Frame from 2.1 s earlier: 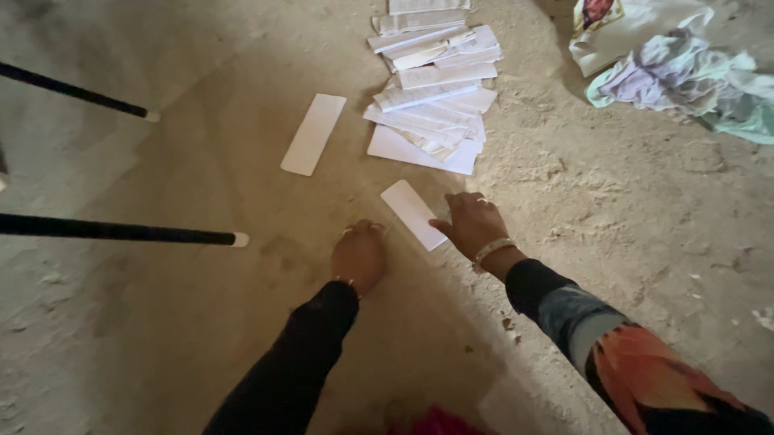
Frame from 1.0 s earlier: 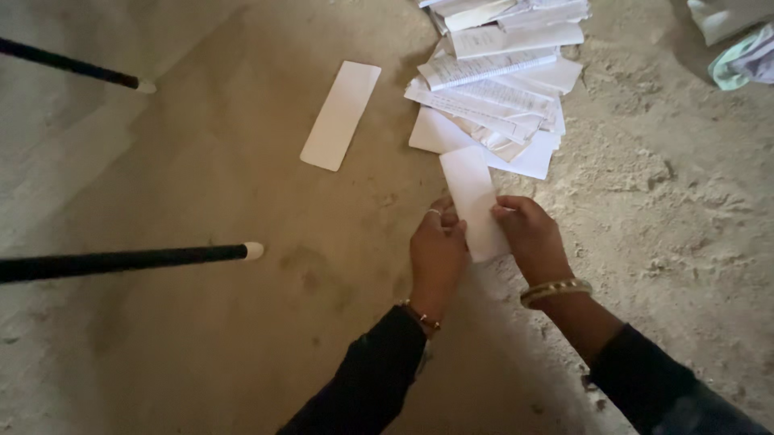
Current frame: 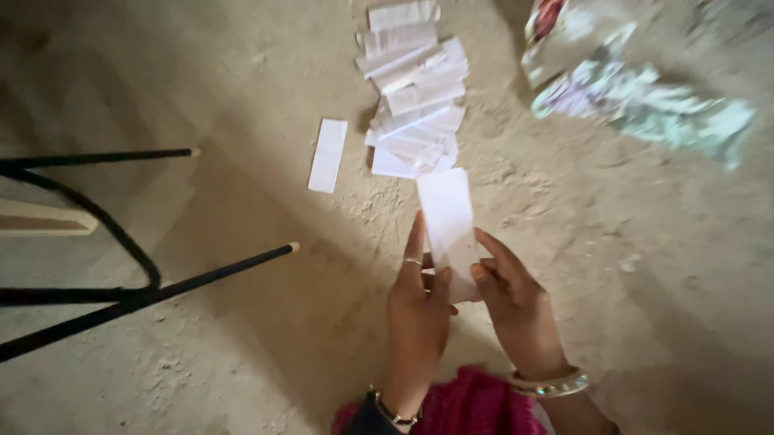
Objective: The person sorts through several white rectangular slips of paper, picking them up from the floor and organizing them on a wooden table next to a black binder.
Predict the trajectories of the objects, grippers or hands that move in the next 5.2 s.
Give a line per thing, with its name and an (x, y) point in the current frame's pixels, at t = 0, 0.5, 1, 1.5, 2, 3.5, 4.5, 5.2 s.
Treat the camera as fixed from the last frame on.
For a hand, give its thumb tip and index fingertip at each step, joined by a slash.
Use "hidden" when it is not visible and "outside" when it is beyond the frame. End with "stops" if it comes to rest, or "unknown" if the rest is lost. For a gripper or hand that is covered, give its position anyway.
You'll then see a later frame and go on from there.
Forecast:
short white folded paper slip: (451, 234) (705, 405) hidden hidden hidden outside hidden hidden
left hand: (446, 270)/(416, 216) outside/(485, 314) unknown
right hand: (476, 271)/(480, 235) outside/(733, 338) unknown

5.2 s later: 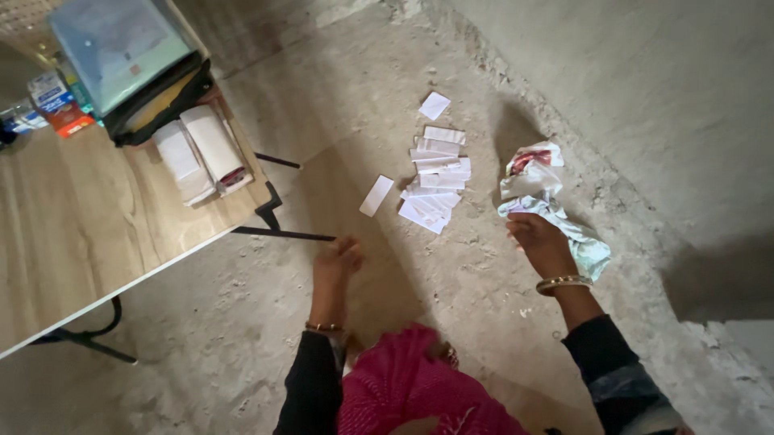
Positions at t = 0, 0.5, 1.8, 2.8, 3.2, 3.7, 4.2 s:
long white folded paper slip: (376, 196) (376, 196) (376, 196) (382, 186) (375, 187) (378, 178) (376, 153)
left hand: (352, 247)/(354, 239) (346, 228)/(349, 218) (365, 219)/(365, 217) (380, 199)/(372, 200) (380, 199)/(377, 198) (375, 193)/(372, 190) (368, 174)/(363, 167)
right hand: (512, 228)/(512, 221) (477, 215)/(473, 209) (413, 218)/(408, 219) (382, 202)/(395, 210) (382, 194)/(389, 199) (389, 179)/(389, 182) (389, 164)/(385, 164)

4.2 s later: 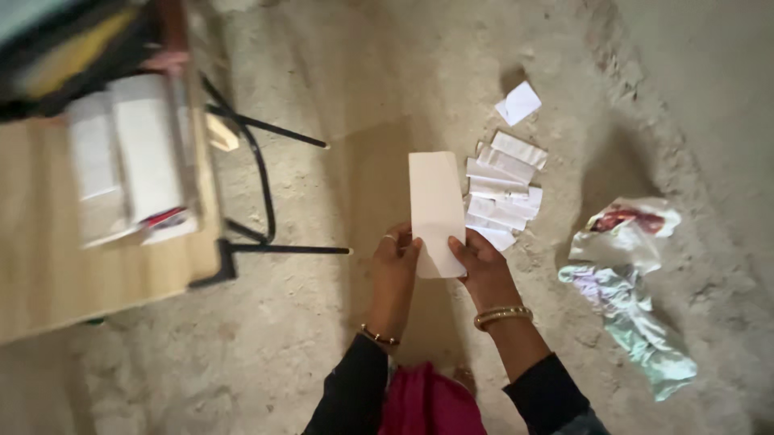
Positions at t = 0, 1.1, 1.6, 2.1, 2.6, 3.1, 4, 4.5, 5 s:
long white folded paper slip: (438, 215) (123, 358) (56, 365) (111, 271) (137, 174) (140, 169) (123, 139) (91, 135) (125, 190)
left hand: (417, 240)/(413, 224) (103, 380)/(119, 343) (36, 388)/(51, 351) (104, 319)/(103, 286) (137, 225)/(128, 199) (146, 211)/(136, 191) (138, 206)/(124, 191) (93, 167)/(100, 170) (121, 199)/(103, 195)
right hand: (452, 239)/(445, 230) (180, 337)/(194, 316) (133, 354)/(155, 320) (177, 267)/(190, 250) (178, 182)/(195, 163) (179, 194)/(194, 161) (178, 168)/(193, 145) (126, 196)/(119, 164) (151, 200)/(157, 172)

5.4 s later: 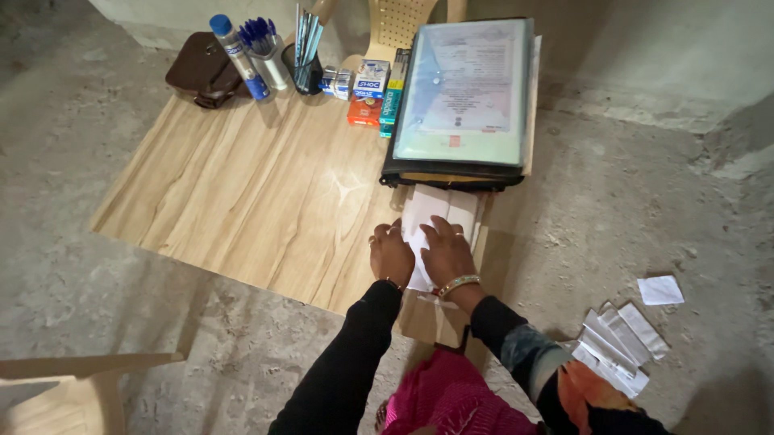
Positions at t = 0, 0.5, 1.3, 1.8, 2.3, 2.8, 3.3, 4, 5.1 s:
long white folded paper slip: (423, 227) (415, 229) (418, 232) (427, 220) (425, 220) (428, 220) (422, 229) (425, 211) (418, 216)
thick folded white paper with red edge: (468, 212) (468, 212) (468, 212) (468, 212) (468, 212) (468, 212) (468, 212) (468, 212) (453, 228)
left hand: (404, 244)/(398, 222) (401, 248)/(405, 231) (397, 273)/(390, 250) (393, 293)/(389, 267) (411, 263)/(416, 242) (411, 264)/(412, 243) (410, 261)/(406, 242) (429, 274)/(425, 241) (422, 270)/(420, 237)
right hand: (425, 252)/(424, 229) (408, 241)/(414, 209) (424, 250)/(436, 225) (432, 276)/(436, 264) (434, 259)/(435, 247) (421, 251)/(431, 226) (419, 234)/(430, 203) (423, 220)/(433, 195) (444, 238)/(475, 226)

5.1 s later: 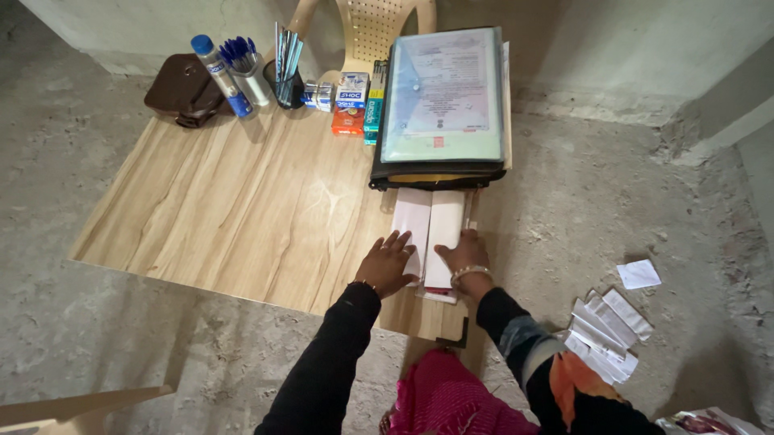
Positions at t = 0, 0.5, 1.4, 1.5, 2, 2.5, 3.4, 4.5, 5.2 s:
thick folded white paper with red edge: (444, 238) (440, 230) (407, 234) (408, 233) (410, 233) stops
left hand: (416, 280)/(412, 248) (398, 252)/(407, 227) (402, 249)/(390, 231) (400, 247)/(389, 228) (399, 252)/(388, 229) (377, 265)/(368, 245) outside outside (574, 376)/(575, 361)
right hand: (436, 248)/(465, 235) (446, 232)/(444, 233) (419, 239)/(435, 233) (414, 250)/(422, 248) (420, 246)/(436, 229) (451, 262)/(456, 250) outside outside (597, 396)/(592, 394)

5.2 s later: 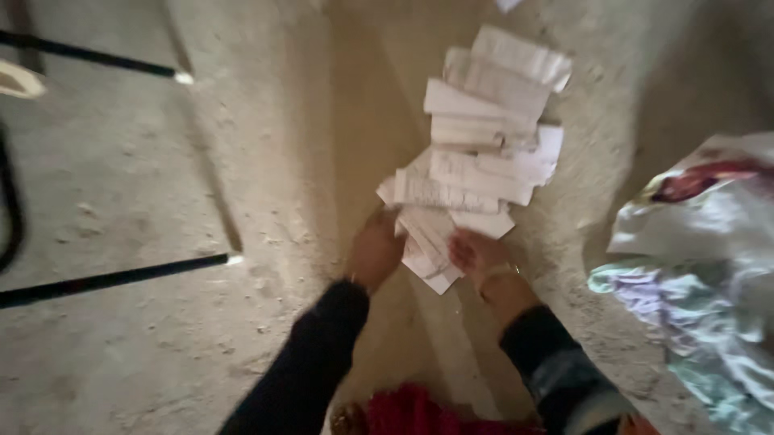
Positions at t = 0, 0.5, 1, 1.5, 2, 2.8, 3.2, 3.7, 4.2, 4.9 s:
printed folded paper slip: (447, 193) (451, 198) (497, 327) hidden hidden hidden hidden hidden hidden hidden
left hand: (404, 234)/(397, 208) (430, 214)/(418, 187) (464, 350)/(454, 318) unknown
right hand: (465, 232)/(461, 232) (451, 204)/(443, 213) (508, 317)/(498, 321) unknown

